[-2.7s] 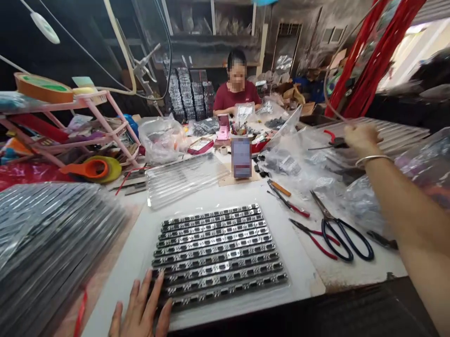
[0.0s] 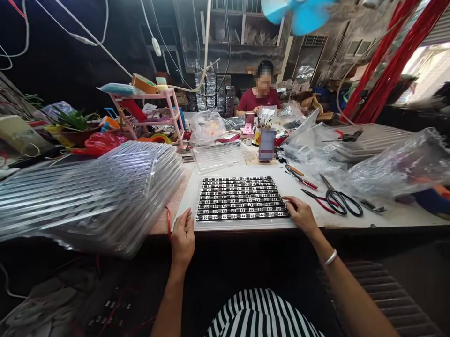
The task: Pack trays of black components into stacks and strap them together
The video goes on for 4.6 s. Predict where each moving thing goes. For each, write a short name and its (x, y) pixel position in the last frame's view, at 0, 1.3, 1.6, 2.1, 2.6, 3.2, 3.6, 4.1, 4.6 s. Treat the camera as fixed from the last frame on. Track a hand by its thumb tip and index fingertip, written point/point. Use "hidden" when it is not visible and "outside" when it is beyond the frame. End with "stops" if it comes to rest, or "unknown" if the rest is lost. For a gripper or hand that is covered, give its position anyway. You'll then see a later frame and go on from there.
clear ribbed plastic tray: (243, 200) (247, 206) (245, 205) (245, 205) (245, 205) (245, 205) (240, 200) (241, 201) (249, 210)
clear ribbed plastic tray: (56, 192) (56, 199) (133, 150) (260, 183) (250, 201) (242, 203) (238, 201) (240, 201) (249, 207)
rows of black components: (241, 198) (246, 204) (244, 203) (244, 203) (244, 203) (244, 203) (240, 198) (241, 199) (249, 207)
left hand: (192, 218)/(191, 208) (141, 197)/(145, 187) (187, 198)/(182, 193) (183, 200)/(193, 198) (198, 199)/(197, 193) (208, 200)/(204, 190) (205, 196)/(202, 187) (206, 198)/(204, 188) (202, 207)/(206, 197)
right hand: (287, 202)/(282, 198) (288, 204)/(284, 200) (293, 193)/(290, 188) (289, 176)/(286, 171) (280, 185)/(285, 177) (281, 190)/(271, 183) (284, 183)/(275, 177) (280, 184)/(274, 179) (288, 197)/(279, 186)

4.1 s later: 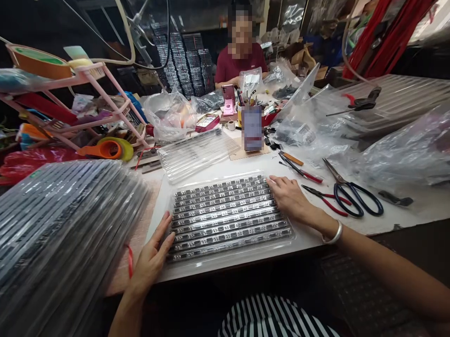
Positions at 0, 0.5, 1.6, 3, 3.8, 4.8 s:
clear ribbed plastic tray: (226, 220) (238, 232) (236, 203) (68, 142) (46, 214) (46, 214)
clear ribbed plastic tray: (226, 216) (235, 231) (236, 212) (232, 218) (231, 215) (223, 219)
rows of black components: (226, 217) (237, 229) (236, 207) (232, 214) (230, 211) (223, 215)
left hand: (175, 232)/(173, 213) (169, 252)/(176, 229) (163, 200)/(169, 213) (31, 280)/outside (187, 259)/(168, 233) (185, 244)/(172, 221)
right hand: (275, 188)/(266, 180) (287, 206)/(273, 192) (279, 184)/(291, 204) (294, 203)/(288, 185) (283, 218)/(281, 202) (257, 233)/(252, 207)

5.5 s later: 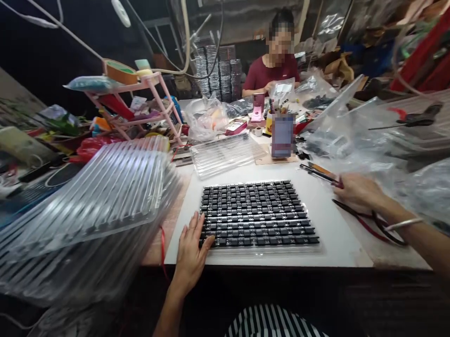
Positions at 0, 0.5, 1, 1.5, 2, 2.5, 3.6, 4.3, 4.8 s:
clear ribbed plastic tray: (255, 217) (253, 217) (253, 217) (253, 217) (258, 216) (257, 220) (257, 219) (258, 237) (257, 232)
rows of black components: (255, 214) (252, 214) (252, 214) (252, 214) (257, 213) (257, 216) (256, 215) (257, 233) (257, 229)
red-handled screwdriver: (336, 183) (272, 185) (256, 170) (342, 196) (339, 199) stops
right hand: (335, 187)/(339, 188) (267, 188)/(266, 184) (248, 172)/(249, 172) (335, 197)/(333, 191) (324, 225)/(318, 216) (321, 227)/(317, 216) (322, 228)/(317, 218) unknown

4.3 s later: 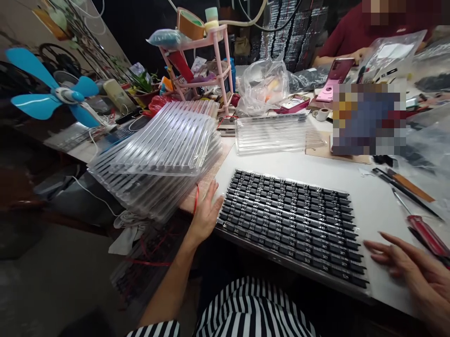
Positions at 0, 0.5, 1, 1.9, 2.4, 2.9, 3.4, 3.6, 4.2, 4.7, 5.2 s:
clear ribbed plastic tray: (287, 227) (285, 221) (287, 219) (290, 214) (292, 214) (290, 212) (286, 211) (291, 214) (286, 213) (288, 212) (290, 214)
rows of black components: (287, 223) (285, 219) (287, 216) (291, 212) (292, 211) (291, 209) (287, 209) (292, 211) (287, 210) (289, 209) (291, 211)
left hand: (221, 198)/(214, 181) (240, 187)/(232, 168) unknown

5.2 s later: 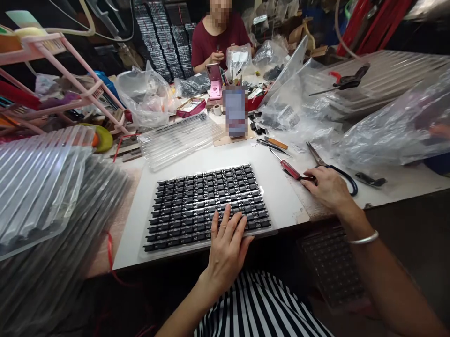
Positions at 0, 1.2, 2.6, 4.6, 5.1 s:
orange-handled flat blade: (276, 143) hidden (288, 189) (282, 189) (278, 188)
left hand: (248, 234)/(249, 218) (237, 241)/(232, 223) (221, 236)/(209, 210) (169, 255)/(130, 232) (168, 253)/(127, 233)

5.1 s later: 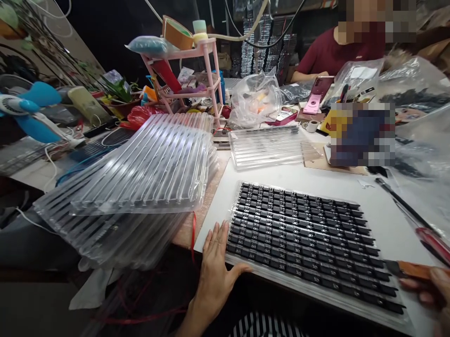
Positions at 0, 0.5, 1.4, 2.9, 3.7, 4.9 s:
clear ribbed plastic tray: (155, 164) (155, 164) (155, 164) (291, 224) (278, 228) (330, 272)
clear ribbed plastic tray: (304, 239) (298, 235) (303, 231) (300, 237) (293, 246) outside
rows of black components: (304, 235) (298, 232) (304, 228) (300, 232) (294, 242) outside
orange-handled flat blade: (442, 273) (433, 268) outside (426, 206) stops
left hand: (246, 261)/(226, 224) (240, 254)/(228, 223) (229, 233)/(219, 208) (241, 213)/(239, 197) (242, 211)/(243, 201) unknown

